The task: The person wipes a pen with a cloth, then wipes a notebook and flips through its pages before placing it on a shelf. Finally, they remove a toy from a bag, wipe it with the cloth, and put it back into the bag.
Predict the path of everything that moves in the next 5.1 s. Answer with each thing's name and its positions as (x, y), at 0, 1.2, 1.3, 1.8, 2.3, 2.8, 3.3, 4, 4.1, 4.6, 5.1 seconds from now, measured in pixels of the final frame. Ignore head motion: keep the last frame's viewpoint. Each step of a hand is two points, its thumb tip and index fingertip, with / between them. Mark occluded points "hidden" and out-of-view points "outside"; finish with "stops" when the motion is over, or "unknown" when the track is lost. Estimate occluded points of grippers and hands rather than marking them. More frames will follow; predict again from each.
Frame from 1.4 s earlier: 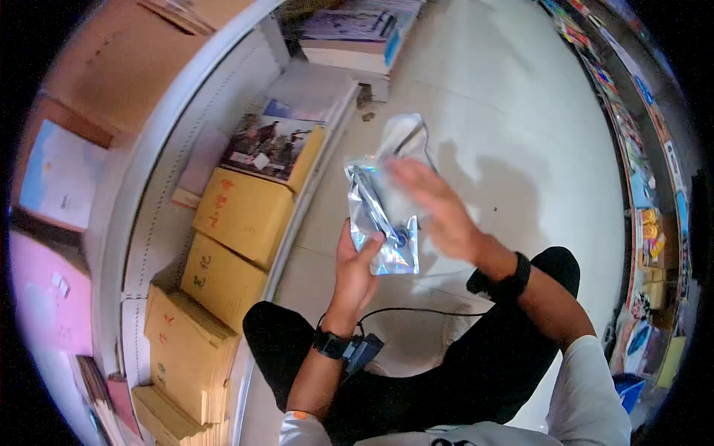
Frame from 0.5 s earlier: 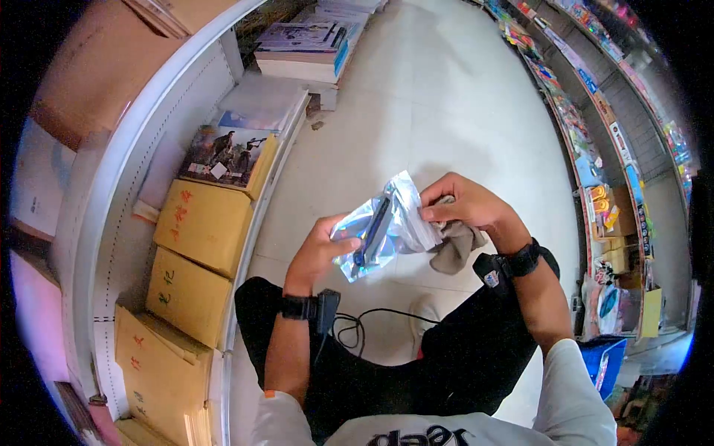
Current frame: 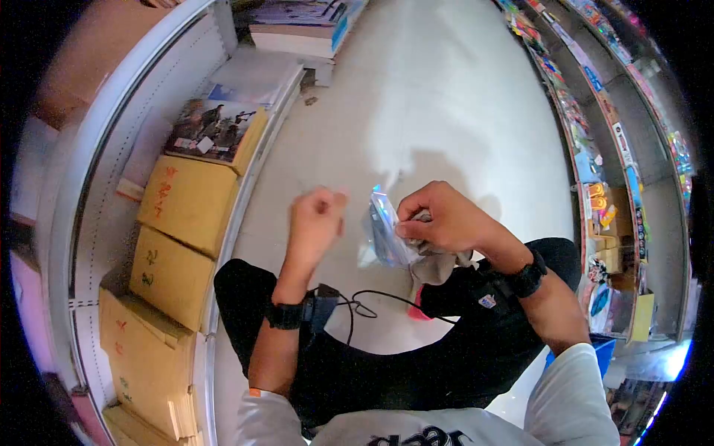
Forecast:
holographic zip bag: (387, 231) (410, 203) (409, 209) (404, 219) (382, 214) (406, 236) (406, 242) (346, 260) (352, 274) (329, 283) (306, 290)
blue and grey folding toy knife: (385, 229) hidden hidden (403, 217) (388, 207) (394, 239) (410, 219) (479, 121) (480, 125) (455, 165) (432, 181)
grey-beige cloth: (437, 262) (460, 244) (455, 243) (451, 247) (446, 252) (466, 250) (464, 240) (489, 185) (483, 191) (498, 210) (490, 208)
left hand: (343, 196)/(340, 206) (411, 210)/(411, 224) (413, 216)/(415, 232) (397, 227)/(397, 246) (417, 217)/(411, 232) (393, 214)/(391, 214) (389, 212)/(381, 220) (343, 200)/(366, 197) (355, 212)/(376, 209) (331, 208)/(335, 232) (282, 212)/(307, 228)
right hand: (401, 233)/(406, 231) (423, 222)/(429, 219) (427, 230)/(431, 221) (423, 211)/(422, 205) (416, 225)/(411, 215) (434, 237)/(426, 222) (427, 205)/(430, 202) (508, 118)/(496, 129) (504, 124)/(493, 134) (487, 165)/(476, 140) (467, 191)/(461, 163)

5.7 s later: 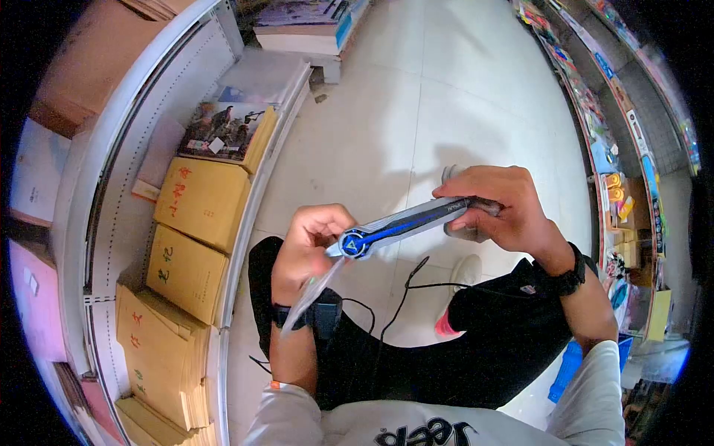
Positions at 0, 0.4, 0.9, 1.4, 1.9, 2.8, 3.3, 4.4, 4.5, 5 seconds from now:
holographic zip bag: (311, 292) (341, 301) (371, 292) (364, 285) (359, 274) (363, 278) (348, 283) (421, 287) (421, 289) (426, 311)
blue and grey folding toy knife: (404, 224) (423, 227) (422, 211) (403, 209) (395, 202) (379, 220) (380, 233) (422, 239) (418, 238) (424, 248)
grey-beige cloth: (470, 216) (479, 215) (486, 227) (470, 234) (458, 249) (433, 270) (443, 284) (474, 265) (472, 267) (468, 280)
left hand: (326, 261)/(350, 244) (363, 267)/(390, 250) (382, 229)/(385, 198) (360, 212)/(372, 183) (354, 194)/(369, 175) (333, 197)/(367, 183) (344, 204)/(386, 190) (435, 247)/(429, 217) (433, 247)/(430, 215) (443, 271)/(417, 206)
right hand: (455, 226)/(444, 193) (465, 225)/(459, 191) (468, 233)/(471, 202) (447, 241)/(457, 221) (431, 241)/(444, 225) (404, 266)/(423, 244) (410, 286)/(419, 264) (434, 238)/(413, 209) (428, 237)/(406, 218) (427, 220)/(394, 245)

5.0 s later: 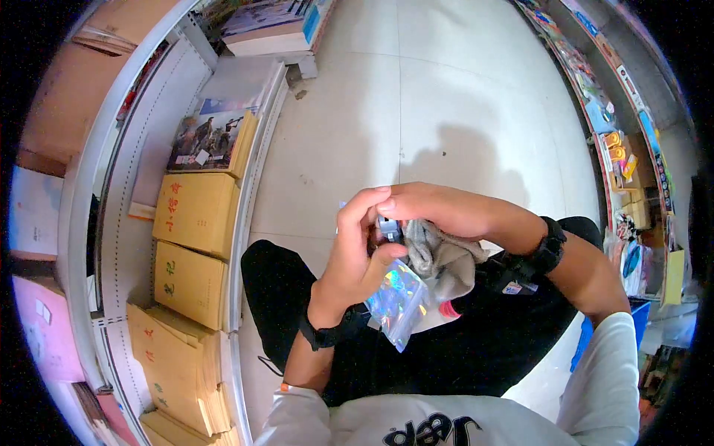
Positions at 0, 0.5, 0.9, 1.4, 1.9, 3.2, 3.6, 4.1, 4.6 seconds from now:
holographic zip bag: (395, 297) (308, 276) (311, 267) (337, 249) (370, 268) (337, 199) (332, 202) (353, 200) (376, 218)
blue and grey folding toy knife: (387, 229) (332, 217) (340, 213) (358, 175) (356, 187) (403, 165) (386, 191) (363, 194) (379, 237)
grey-beige cloth: (443, 259) (457, 256) (440, 271) (436, 241) (446, 222) (483, 186) (473, 206) (434, 239) (461, 228)
left hand: (409, 252)/(374, 186) (298, 206)/(282, 171) (297, 188)/(301, 161) (300, 172)/(302, 160) (385, 221)/(412, 214) (364, 220)/(325, 159) (370, 219)/(339, 157) (386, 215)/(335, 159) (361, 192)/(360, 192)
right hand: (382, 198)/(362, 230) (390, 246)/(382, 241) (389, 263)/(367, 261) (390, 209)/(385, 210) (399, 209)/(384, 196) (447, 165)/(434, 152) (427, 193)/(419, 181) (390, 220)/(398, 195) (420, 211)/(424, 205)

